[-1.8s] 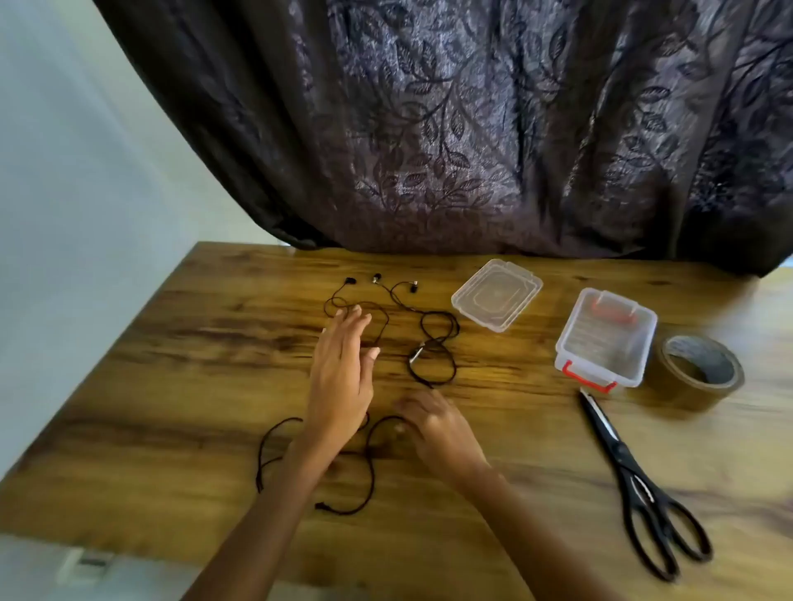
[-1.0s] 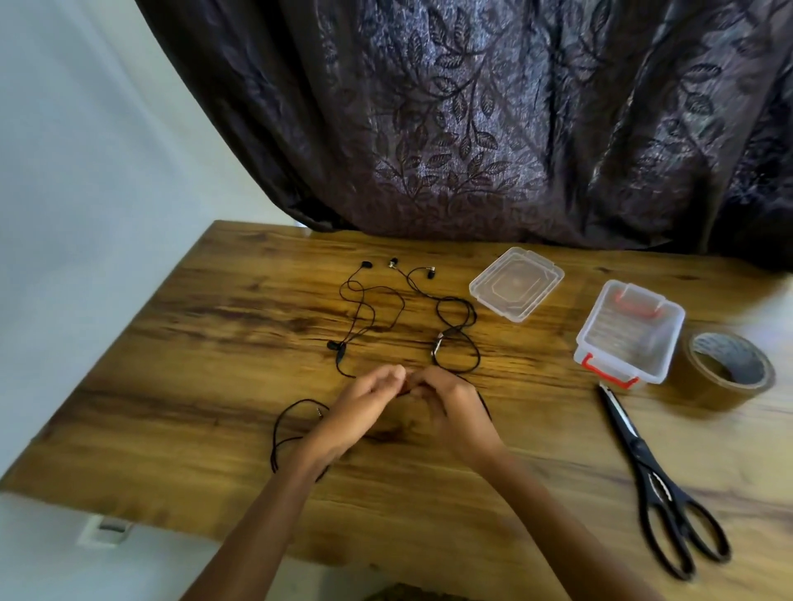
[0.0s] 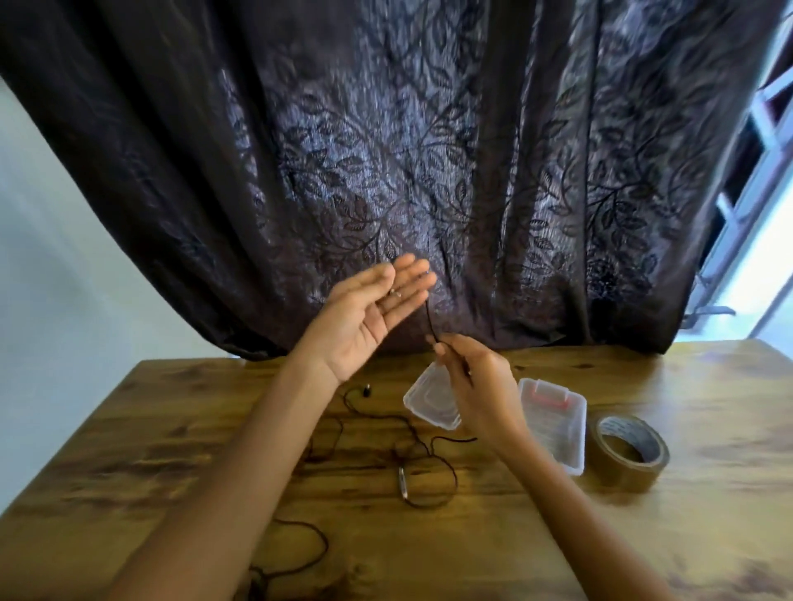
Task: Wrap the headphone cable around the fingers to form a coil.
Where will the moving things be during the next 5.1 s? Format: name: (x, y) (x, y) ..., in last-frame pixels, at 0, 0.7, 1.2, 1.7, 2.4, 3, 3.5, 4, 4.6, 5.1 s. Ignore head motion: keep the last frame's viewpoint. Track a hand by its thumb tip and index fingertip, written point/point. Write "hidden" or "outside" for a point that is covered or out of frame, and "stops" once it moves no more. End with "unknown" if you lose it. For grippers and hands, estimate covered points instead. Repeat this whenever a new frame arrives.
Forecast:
black earphones with silver remote: (434, 359) (453, 217) (445, 178) (409, 148) (426, 196) (412, 150) (397, 170) (424, 201) (401, 162) (375, 162)
left hand: (391, 273)/(417, 261) (449, 197)/(465, 185) (433, 163)/(477, 166) (389, 100)/(436, 99) (427, 176)/(461, 186) (404, 104)/(453, 112) (401, 143)/(419, 115) (422, 188)/(454, 192) (380, 105)/(433, 116) (357, 131)/(396, 117)
right hand: (439, 345)/(428, 341) (480, 211)/(464, 208) (469, 135)/(456, 153) (448, 215)/(425, 237) (436, 161)/(430, 145) (450, 178)/(436, 188) (416, 255)/(399, 248) (484, 163)/(456, 150) (462, 202)/(456, 184) (426, 267)/(417, 239)

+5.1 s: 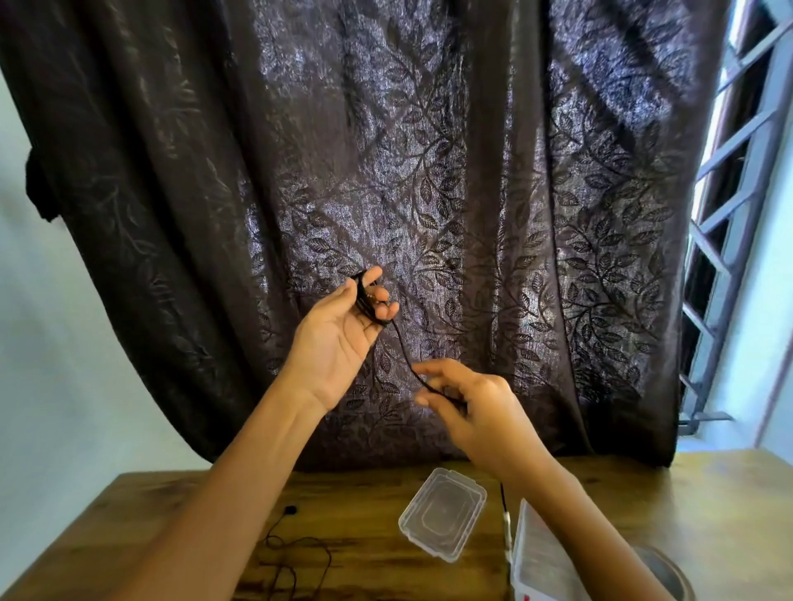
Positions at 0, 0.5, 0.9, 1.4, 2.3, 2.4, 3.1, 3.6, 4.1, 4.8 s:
black earphones with silver remote: (372, 301) (413, 335) (420, 318) (387, 292) (402, 319) (408, 320) (393, 289) (370, 291) (387, 309) (393, 305)
left hand: (357, 278)/(390, 266) (402, 298)/(434, 316) (403, 280)/(452, 300) (365, 261)/(412, 265) (385, 279)/(440, 313) (393, 278)/(439, 316) (347, 245)/(426, 265) (327, 246)/(396, 260) (372, 262)/(423, 292) (343, 246)/(431, 298)
right hand: (417, 393)/(409, 365) (415, 303)/(400, 301) (412, 278)/(421, 274) (440, 336)/(423, 347) (409, 313)/(405, 302) (406, 296)/(410, 283) (437, 298)/(425, 292) (406, 355)/(404, 337) (396, 334)/(393, 326) (427, 272)/(419, 277)

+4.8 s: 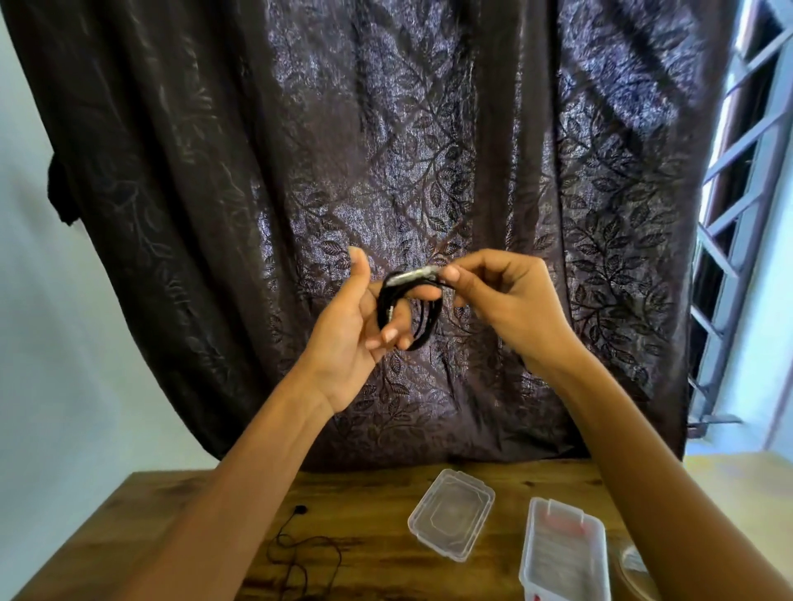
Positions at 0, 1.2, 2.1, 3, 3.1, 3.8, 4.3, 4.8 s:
black earphones with silver remote: (409, 305) (401, 323) (401, 301) (406, 325) (410, 327) (411, 352) (416, 453) (428, 584)
left hand: (360, 248)/(446, 298) (387, 287)/(429, 298) (391, 275)/(431, 284) (408, 296)/(433, 298) (413, 300)/(441, 320) (393, 325)/(434, 334) (410, 421)/(428, 435) (428, 570)/(441, 569)
right hand: (442, 273)/(435, 277) (401, 344)/(400, 330) (416, 346)/(406, 330) (405, 348)/(396, 329) (408, 341)/(397, 321) (423, 344)/(418, 323) (426, 441)/(427, 434) (438, 578)/(444, 567)

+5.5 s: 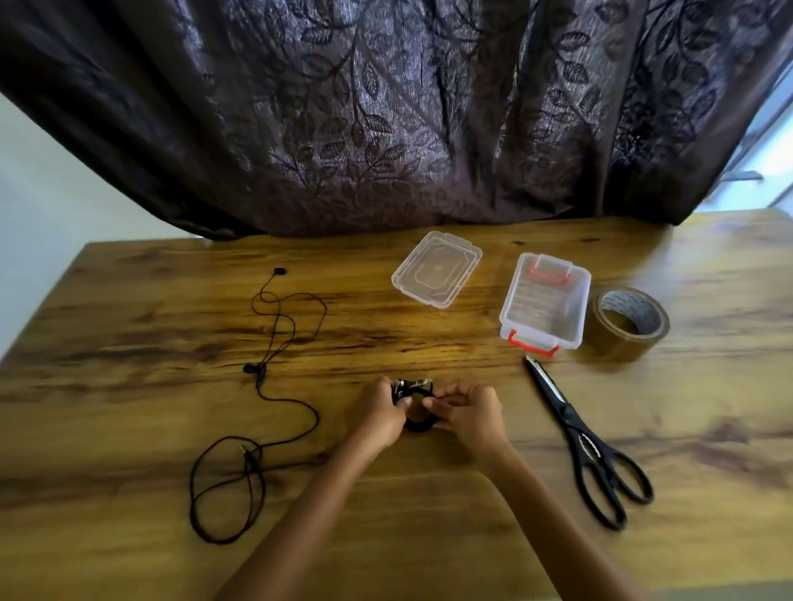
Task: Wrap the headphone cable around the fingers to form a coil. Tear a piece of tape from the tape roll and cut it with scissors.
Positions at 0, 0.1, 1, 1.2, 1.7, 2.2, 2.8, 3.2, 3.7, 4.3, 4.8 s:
brown tape roll: (627, 323) (627, 323) (627, 323) (627, 323) (627, 323) (620, 319) (622, 297) (538, 285) (497, 296) (485, 295) (483, 290)
left hand: (406, 391)/(396, 385) (406, 392)/(395, 383) (388, 369)/(377, 363) (388, 366)/(381, 362) (414, 329)/(413, 326) (486, 288)/(487, 287) (503, 293)/(505, 292) (537, 259)/(552, 271) (512, 300)/(507, 270) (496, 288)/(501, 264) (497, 283)/(504, 252)
right hand: (421, 402)/(431, 398) (422, 401)/(428, 397) (431, 386)/(436, 381) (435, 386)/(437, 383) (516, 334)/(513, 332) (611, 333)/(618, 319) (648, 330)/(654, 307) (570, 334)/(578, 307) (552, 274)/(530, 276) (523, 301)/(525, 286) (524, 281)/(518, 261)

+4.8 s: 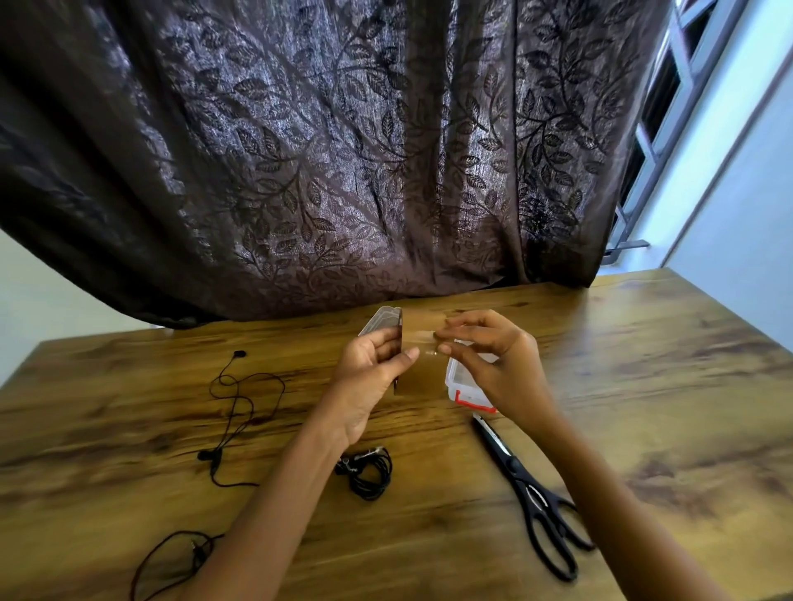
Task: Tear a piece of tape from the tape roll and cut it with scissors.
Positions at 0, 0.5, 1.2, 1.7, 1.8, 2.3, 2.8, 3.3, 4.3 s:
brown tape roll: (424, 356) (424, 353) (423, 364) (417, 365) (418, 367) (421, 374) (408, 400) stops
left hand: (421, 349)/(423, 323) (421, 351)/(423, 325) (421, 362)/(421, 336) (416, 363)/(416, 334) (418, 367)/(415, 337) (420, 376)/(416, 342) (425, 369)/(419, 329) (415, 351)/(418, 333) (402, 327)/(406, 333)
right hand: (445, 346)/(438, 329) (449, 335)/(438, 334) (442, 322)/(430, 328) (415, 346)/(412, 337) (418, 344)/(415, 340) (429, 316)/(430, 324) (421, 324)/(422, 329) (412, 337)/(414, 339) (484, 344)/(474, 356)

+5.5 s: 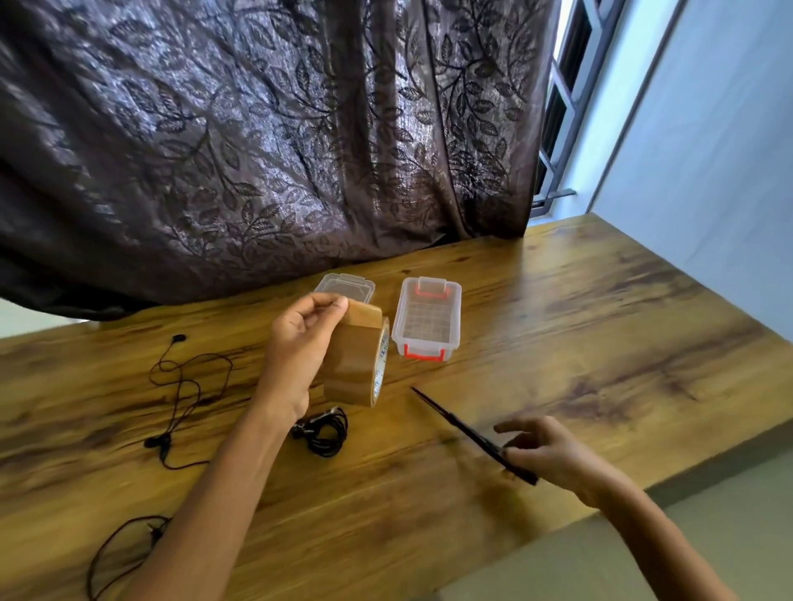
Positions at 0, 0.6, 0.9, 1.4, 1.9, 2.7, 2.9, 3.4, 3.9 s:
brown tape roll: (356, 361) (296, 334) (265, 313) (261, 312) (257, 315) (263, 312) (264, 312) (267, 316) (268, 319)
black scissors: (484, 442) (407, 311) (375, 293) (354, 278) (354, 276) (326, 262) (332, 260) (341, 262) (331, 261)
left hand: (342, 296)/(347, 299) (269, 262)/(280, 269) (229, 240)/(243, 244) (233, 236)/(246, 239) (229, 233)/(243, 234) (235, 230)/(247, 230) (238, 230)/(250, 227) (244, 233)/(256, 235) (239, 228)/(252, 235)
right hand: (500, 459)/(492, 430) (413, 362)/(410, 309) (402, 354)/(396, 292) (390, 334)/(373, 265) (391, 332)/(372, 262) (362, 322)/(350, 256) (369, 307)/(354, 257) (379, 294)/(357, 251) (363, 296)/(355, 257)

